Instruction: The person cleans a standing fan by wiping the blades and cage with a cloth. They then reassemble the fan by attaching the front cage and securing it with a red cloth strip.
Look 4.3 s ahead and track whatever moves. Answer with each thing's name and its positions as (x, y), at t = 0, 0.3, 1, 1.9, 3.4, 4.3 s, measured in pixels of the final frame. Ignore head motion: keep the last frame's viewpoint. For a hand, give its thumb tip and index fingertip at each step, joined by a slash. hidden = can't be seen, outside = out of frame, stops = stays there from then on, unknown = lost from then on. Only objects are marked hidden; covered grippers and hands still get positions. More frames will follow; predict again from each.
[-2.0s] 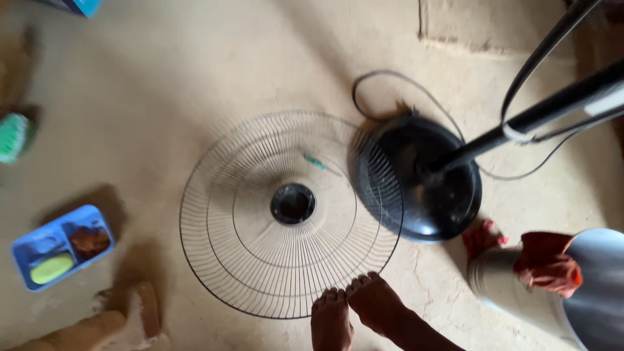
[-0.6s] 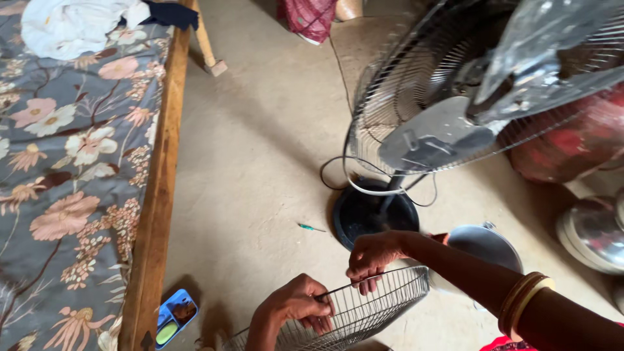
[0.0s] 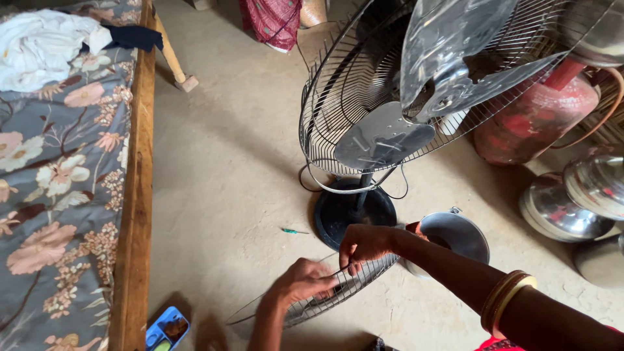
front wire fan cage: (327, 294) (335, 283) (340, 281) (346, 272) (348, 261) (349, 272)
left hand: (336, 282)/(334, 279) (343, 260)/(346, 267) (347, 243)/(351, 246) (359, 234)/(363, 240) (374, 237)/(373, 237) (371, 240)/(368, 248)
right hand: (354, 266)/(345, 270) (355, 254)/(344, 256) (366, 238)/(356, 241) (379, 235)/(369, 232) (391, 230)/(376, 216) (391, 232)/(366, 225)

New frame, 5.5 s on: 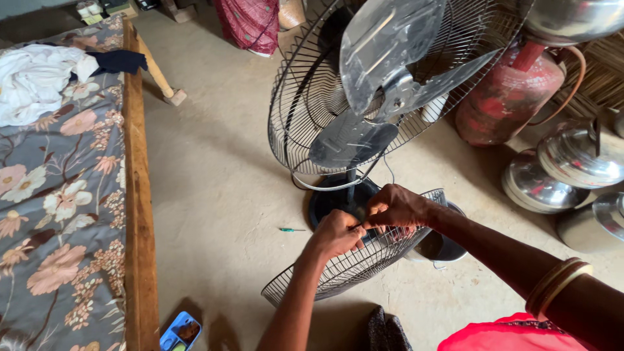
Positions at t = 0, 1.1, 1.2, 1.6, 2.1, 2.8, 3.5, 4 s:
front wire fan cage: (356, 255) (362, 238) (364, 236) (378, 233) (391, 207) (413, 190) (423, 152) (418, 151)
left hand: (361, 230)/(363, 237) (338, 214)/(335, 226) (355, 210)/(353, 219) (390, 194)/(383, 212) (316, 189)/(318, 201) (404, 134)/(391, 153) (376, 98)/(370, 124) (398, 86)/(383, 116)
right hand: (366, 223)/(371, 225) (393, 192)/(398, 194) (388, 193)/(389, 196) (391, 189)/(392, 195) (468, 144)/(480, 160) (426, 120)/(455, 125) (432, 64)/(441, 74) (434, 61)/(444, 72)

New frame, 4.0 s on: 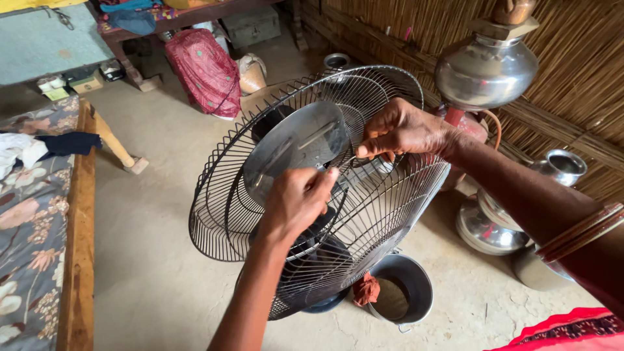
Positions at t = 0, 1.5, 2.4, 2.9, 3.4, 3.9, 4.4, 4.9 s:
front wire fan cage: (356, 229) (342, 172) (339, 172) (337, 174) (333, 176) stops
left hand: (332, 174)/(324, 198) (324, 98)/(321, 103) (318, 101)/(308, 97) (317, 101)/(309, 97) (314, 103)/(309, 97) (315, 104)/(307, 93) (314, 104)/(307, 91) (319, 100)/(309, 94)
right hand: (358, 154)/(371, 159) (343, 100)/(345, 101) (338, 103)/(321, 90) (333, 100)/(331, 90) (335, 98)/(337, 89) (335, 99)/(332, 85) (328, 97)/(332, 84) (326, 92)/(327, 76)

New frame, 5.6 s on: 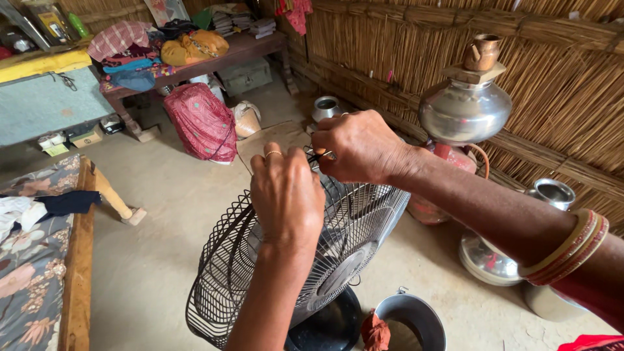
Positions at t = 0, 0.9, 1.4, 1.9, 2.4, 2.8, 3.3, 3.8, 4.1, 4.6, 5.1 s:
front wire fan cage: (330, 249) (331, 284) (344, 344) outside outside outside outside outside outside outside outside
left hand: (312, 176)/(296, 160) (340, 197)/(323, 194) (351, 281)/(346, 282) outside/(353, 346) outside outside outside outside outside (331, 341)/(333, 343) (334, 326)/(334, 313)
right hand: (325, 166)/(323, 152) (355, 192)/(352, 181) (357, 272)/(357, 269) outside outside outside outside outside outside (330, 343)/(334, 344) (339, 322)/(338, 317)

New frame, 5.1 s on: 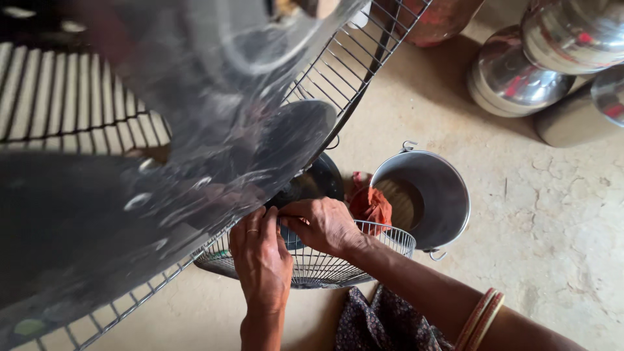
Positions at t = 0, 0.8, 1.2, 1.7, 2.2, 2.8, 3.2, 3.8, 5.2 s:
front wire fan cage: (307, 256) (311, 266) (305, 261) (307, 262) (292, 258) (252, 283) stops
steel bucket: (419, 200) (419, 200) (419, 200) (419, 200) (419, 200) (414, 230) (407, 242) (425, 235) (431, 219)
orange cleaning cloth: (371, 209) (371, 209) (371, 209) (371, 209) (371, 209) (371, 209) (361, 244) (387, 208) (383, 210)
left hand: (276, 229)/(272, 210) (273, 220)/(269, 210) (279, 214)/(272, 193) (286, 205)/(277, 186) (317, 191)/(320, 178) (343, 205)/(342, 200) (349, 220)/(342, 218) (387, 191)/(379, 194) (371, 190)/(369, 193)
right hand: (284, 222)/(283, 213) (291, 214)/(300, 211) (295, 204)/(291, 202) (297, 199)/(289, 189) (325, 179)/(319, 176) (353, 191)/(352, 191) (355, 206)/(354, 203) (395, 182)/(401, 182) (370, 181)/(379, 178)

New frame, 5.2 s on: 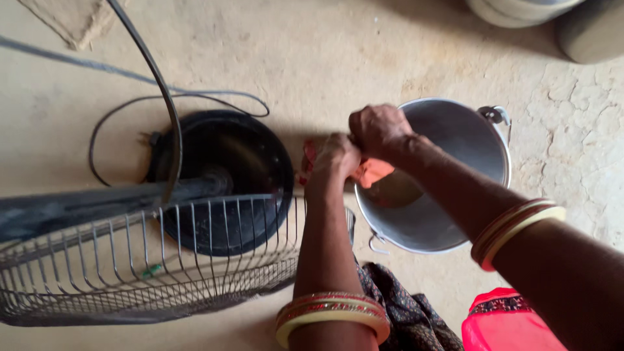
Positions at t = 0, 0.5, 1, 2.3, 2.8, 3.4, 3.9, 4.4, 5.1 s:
steel bucket: (432, 175) (439, 163) (457, 178) stops
orange cleaning cloth: (371, 170) (379, 130) (398, 132) stops
red cloth strip: (308, 161) (308, 161) hidden (336, 142) (345, 140) (315, 144) (322, 146) (293, 205) (222, 322)
left hand: (355, 149)/(353, 152) (347, 139)/(338, 135) (336, 150)/(328, 148) (339, 160)/(336, 164) (343, 158)/(339, 161) (318, 150)/(312, 153) (311, 146)/(318, 151) (259, 207)/(266, 182) (149, 305)/(175, 263)
right hand: (352, 140)/(364, 135) (378, 102)/(387, 97) (319, 129)/(320, 128) (315, 151)/(313, 152) (327, 154)/(326, 155) (309, 169)/(306, 166) (333, 167)/(324, 162) (336, 166)/(321, 170) (274, 206)/(267, 192)

